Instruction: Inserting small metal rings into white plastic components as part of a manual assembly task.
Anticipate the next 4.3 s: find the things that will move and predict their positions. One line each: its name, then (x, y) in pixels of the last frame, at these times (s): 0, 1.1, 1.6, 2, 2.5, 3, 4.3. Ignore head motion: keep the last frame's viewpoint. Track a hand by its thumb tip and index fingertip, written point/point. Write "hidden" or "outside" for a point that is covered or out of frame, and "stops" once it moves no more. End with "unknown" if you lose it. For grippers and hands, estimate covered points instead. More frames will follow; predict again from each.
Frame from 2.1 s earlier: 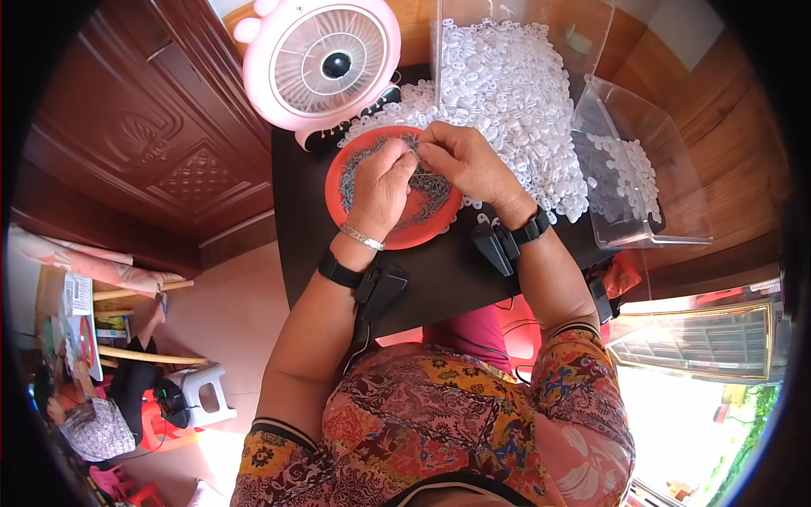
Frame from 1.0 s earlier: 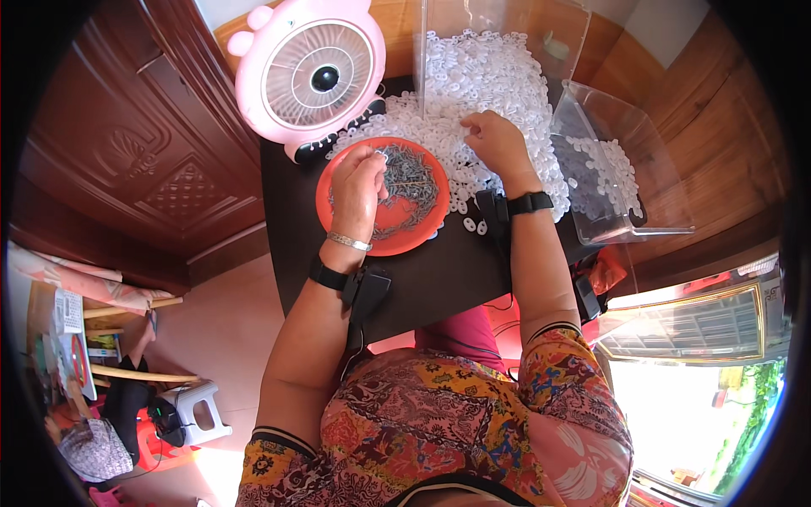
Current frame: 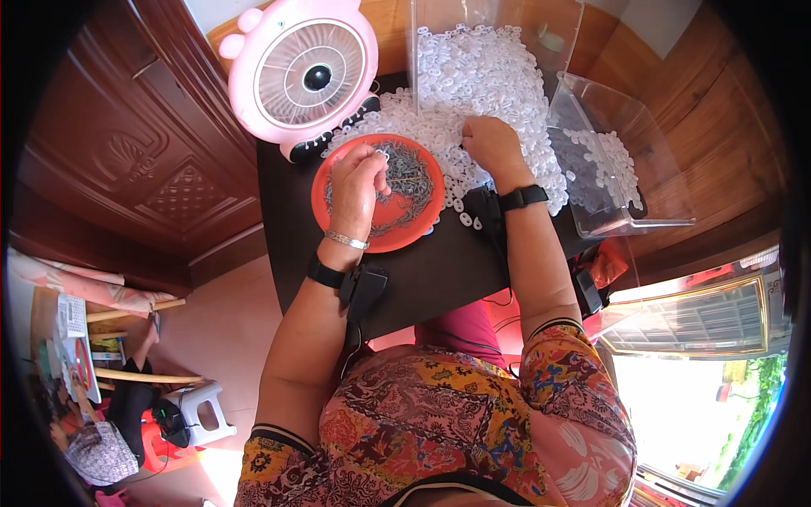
right hand: (471, 136)/(470, 136) (403, 157)/(391, 143) (399, 156)/(386, 142) (405, 144)/(397, 136) (404, 146)/(397, 138) (396, 163)/(384, 146) (397, 147)/(392, 143)

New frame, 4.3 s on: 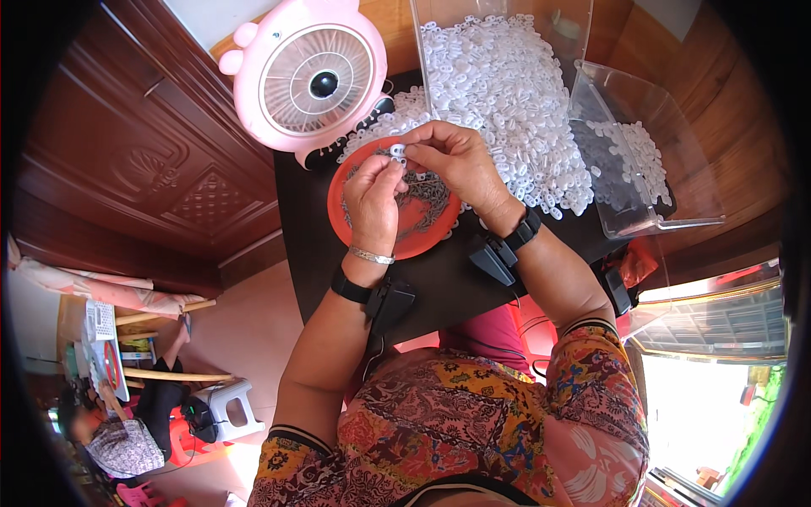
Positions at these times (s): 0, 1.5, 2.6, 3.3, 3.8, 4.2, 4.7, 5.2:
white plastic oval shell: (398, 151) (396, 153) (396, 165) (400, 169) stops
left hand: (397, 162)/(402, 167) (394, 166)/(398, 169) (377, 157)/(393, 164) (384, 155)/(399, 168) (387, 156)/(404, 173) (385, 159)/(404, 174) (379, 160)/(382, 182) (378, 169)/(390, 180)
right hand: (409, 151)/(404, 146) (408, 156)/(398, 150) (397, 186)/(390, 158) (395, 186)/(394, 163) (397, 188)/(397, 169) (398, 183)/(397, 167) (393, 195)/(388, 161) (392, 192)/(389, 159)

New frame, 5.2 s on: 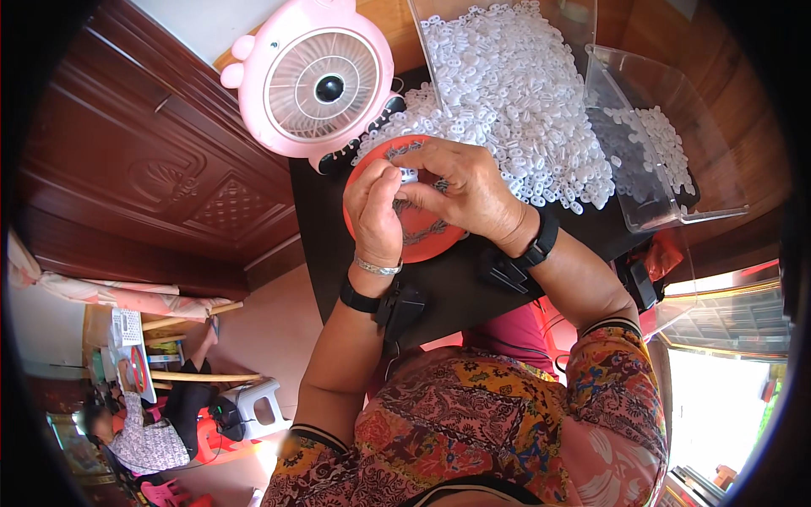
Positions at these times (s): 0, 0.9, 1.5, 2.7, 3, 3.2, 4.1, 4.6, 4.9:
right hand: (403, 195)/(398, 162) (409, 190)/(398, 159) (413, 173)/(414, 179) (408, 182)/(406, 170) (406, 192)/(402, 160) (406, 193)/(403, 164) (405, 195)/(405, 166) stops

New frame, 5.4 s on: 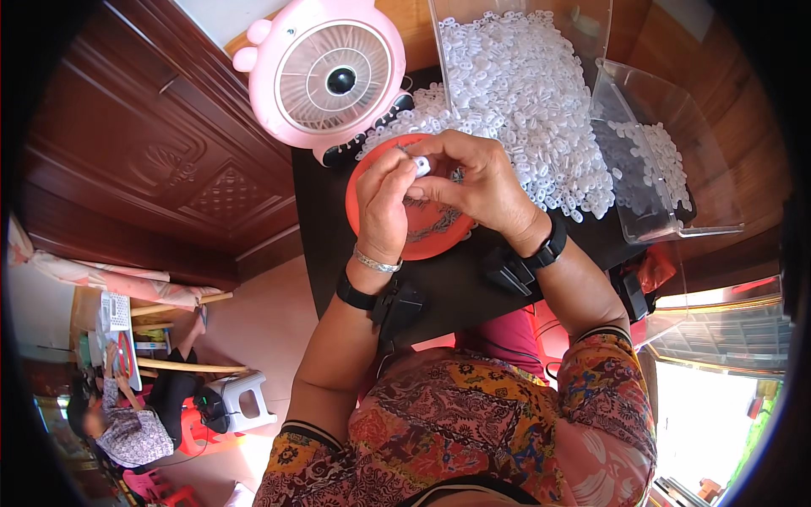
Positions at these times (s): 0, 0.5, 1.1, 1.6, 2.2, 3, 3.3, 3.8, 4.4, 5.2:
right hand: (417, 185)/(417, 163) (422, 172)/(423, 187) (426, 170)/(427, 179) (421, 171)/(422, 175) (425, 175)/(430, 178) (429, 181)/(423, 161) (439, 168)/(428, 155) (421, 164)/(423, 182) (414, 185)/(421, 158) (417, 191)/(426, 168)

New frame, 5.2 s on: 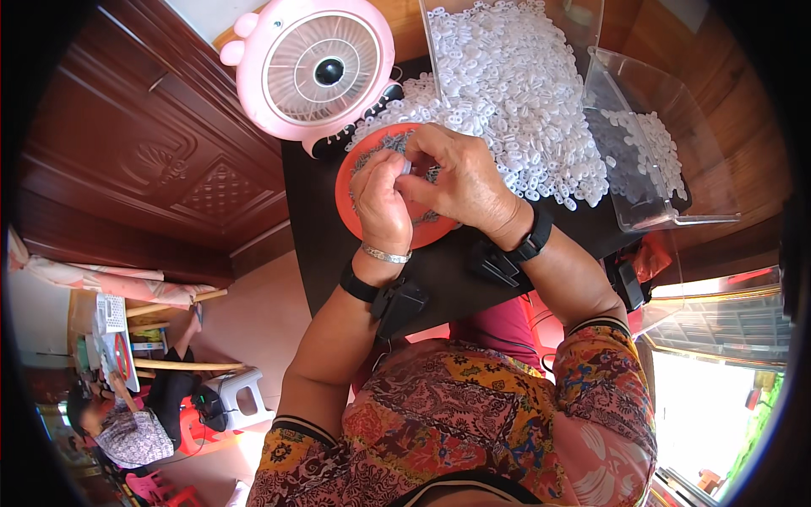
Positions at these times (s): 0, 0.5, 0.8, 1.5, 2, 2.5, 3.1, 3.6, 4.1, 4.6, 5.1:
white plastic oval shell: (405, 167) (406, 156) (405, 158) (404, 166) (404, 171) (407, 166) (394, 151) (403, 157) (407, 168) stops
left hand: (397, 161)/(402, 159) (384, 162)/(409, 151) (390, 161)/(411, 161) (382, 157)/(388, 171) (381, 162)/(395, 166) (381, 161)/(392, 171) (380, 150)/(390, 152) (385, 152)/(391, 166) (385, 169)/(392, 179) (383, 165)/(386, 179) (388, 161)/(392, 178)

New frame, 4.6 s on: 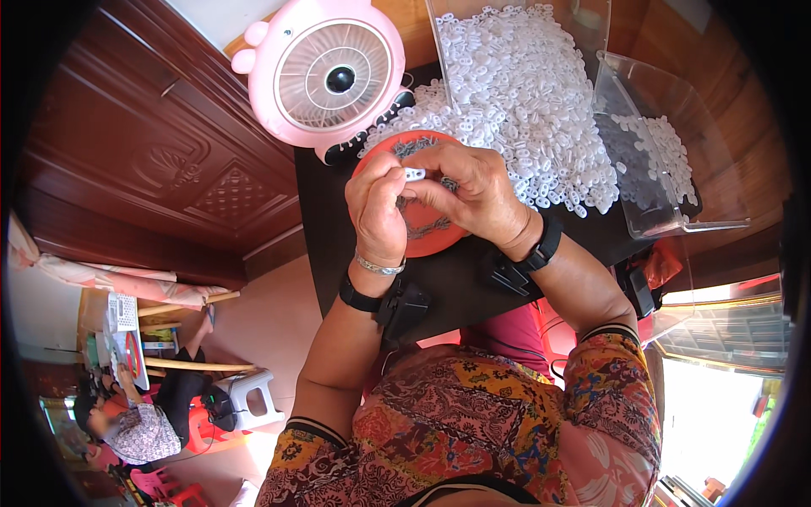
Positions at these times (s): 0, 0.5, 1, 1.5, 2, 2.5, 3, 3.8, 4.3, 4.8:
white plastic two-hole insert: (409, 174) (413, 173) (416, 182) (445, 169) (445, 169) (445, 169) (445, 169) (440, 167) (419, 172) (410, 174)
left hand: (395, 172)/(398, 187) (400, 169)/(404, 185) (400, 175)/(407, 189) (396, 162)/(404, 182) (395, 163)/(404, 181) (413, 166)/(423, 184) (346, 167)/(365, 192) (395, 169)/(403, 185) (413, 175)/(415, 179) (424, 183)/(417, 187)
right hand: (410, 195)/(413, 167) (414, 190)/(416, 164) (413, 192)/(415, 174) (549, 144)/(574, 121) (741, 284)/(738, 280) (622, 248)/(621, 250) (614, 260)/(617, 263) (453, 165)/(452, 155) (435, 165)/(430, 161) (425, 177)/(421, 173)

